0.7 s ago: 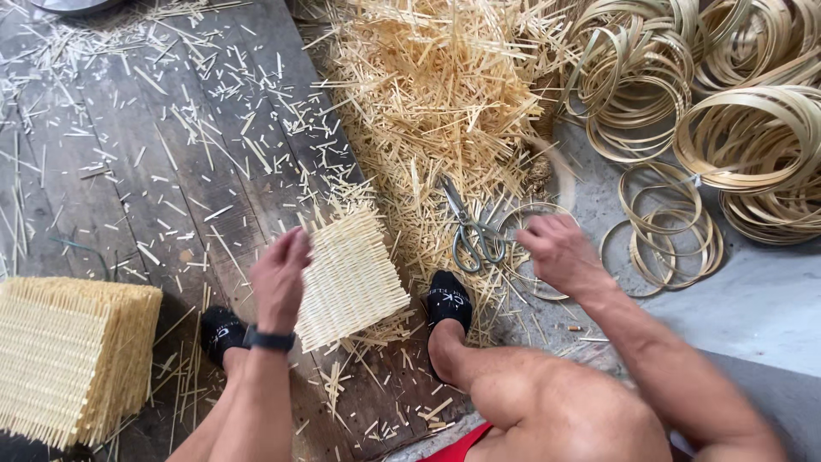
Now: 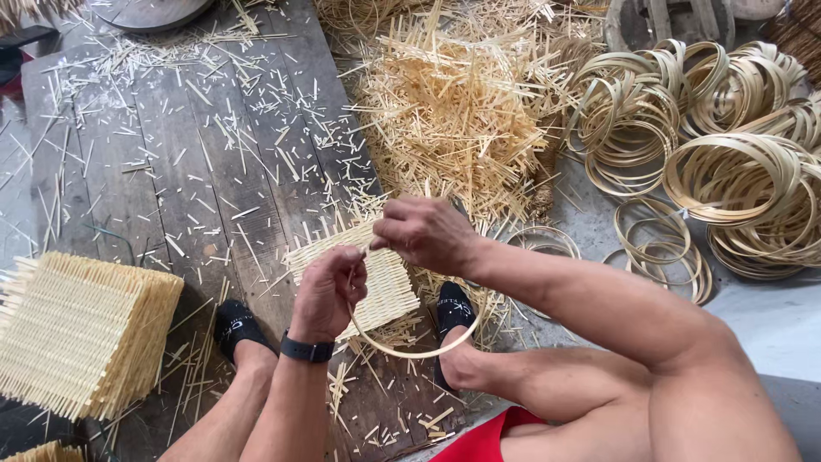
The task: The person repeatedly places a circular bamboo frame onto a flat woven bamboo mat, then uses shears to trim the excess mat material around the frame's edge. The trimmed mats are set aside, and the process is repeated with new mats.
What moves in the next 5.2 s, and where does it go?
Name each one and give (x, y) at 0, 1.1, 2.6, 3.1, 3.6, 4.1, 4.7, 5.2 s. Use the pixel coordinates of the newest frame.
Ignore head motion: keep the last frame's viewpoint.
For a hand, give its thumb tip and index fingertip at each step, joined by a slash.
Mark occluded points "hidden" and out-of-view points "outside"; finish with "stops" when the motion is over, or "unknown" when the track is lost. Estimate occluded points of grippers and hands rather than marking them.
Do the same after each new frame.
thin bamboo ring: (416, 298) (365, 281) (360, 277) (359, 278) (366, 276) (364, 288) (366, 255) (351, 293)
woven bamboo mat: (359, 280) (359, 280) (359, 280) (359, 280) (368, 268) (365, 288) (362, 247) (356, 282)
left hand: (350, 245)/(355, 253) (295, 242)/(292, 271) (322, 297)/(313, 295) (322, 299)/(315, 296) (343, 248)/(346, 246) (342, 250)/(343, 254) (354, 273)/(342, 254) (347, 323)/(332, 308)
right hand: (376, 245)/(384, 235) (393, 224)/(396, 250) (395, 259)/(397, 252) (392, 261)/(396, 253) (356, 332)/(337, 290) (357, 248)/(355, 249) (492, 231)/(496, 231) (476, 276)/(486, 260)

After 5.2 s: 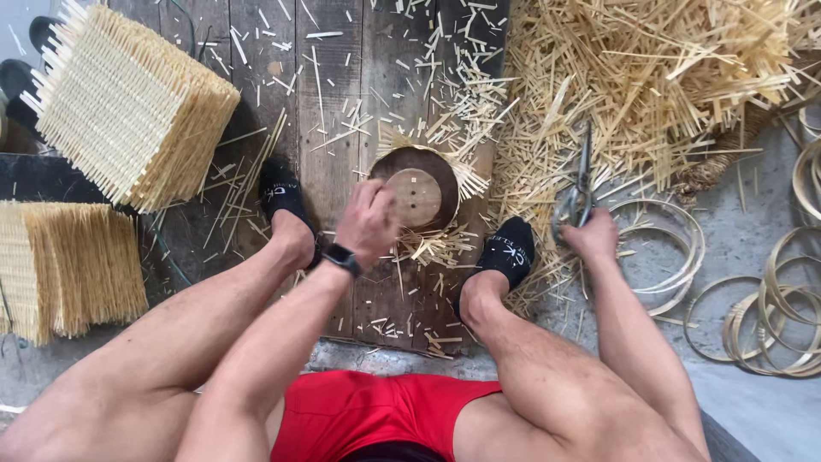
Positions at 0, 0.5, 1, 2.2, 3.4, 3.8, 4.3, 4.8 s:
thin bamboo ring: (416, 190) (435, 184) (435, 181) (441, 191) stops
woven bamboo mat: (426, 180) (440, 185) (440, 183) (438, 191) stops
large metal shears: (581, 190) (547, 206) (526, 202) (522, 185) (510, 177) (504, 178) (518, 181) (513, 185)
round brown wooden disc: (414, 191) (435, 182) (435, 180) (441, 190) (441, 191) (441, 194) (436, 190) (435, 190)
left hand: (399, 220)/(389, 198) (453, 217)/(435, 151) (457, 218)/(441, 157) (463, 219)/(437, 162) (462, 213)/(432, 161) (445, 226)/(449, 167) (457, 218)/(430, 159) (464, 217)/(436, 160)
right hand: (562, 227)/(583, 214) (523, 218)/(525, 234) (510, 218)/(542, 217) (535, 201)/(555, 188) (526, 199)/(549, 179) (526, 194)/(549, 183) (535, 194)/(551, 193) (523, 198)/(549, 190)

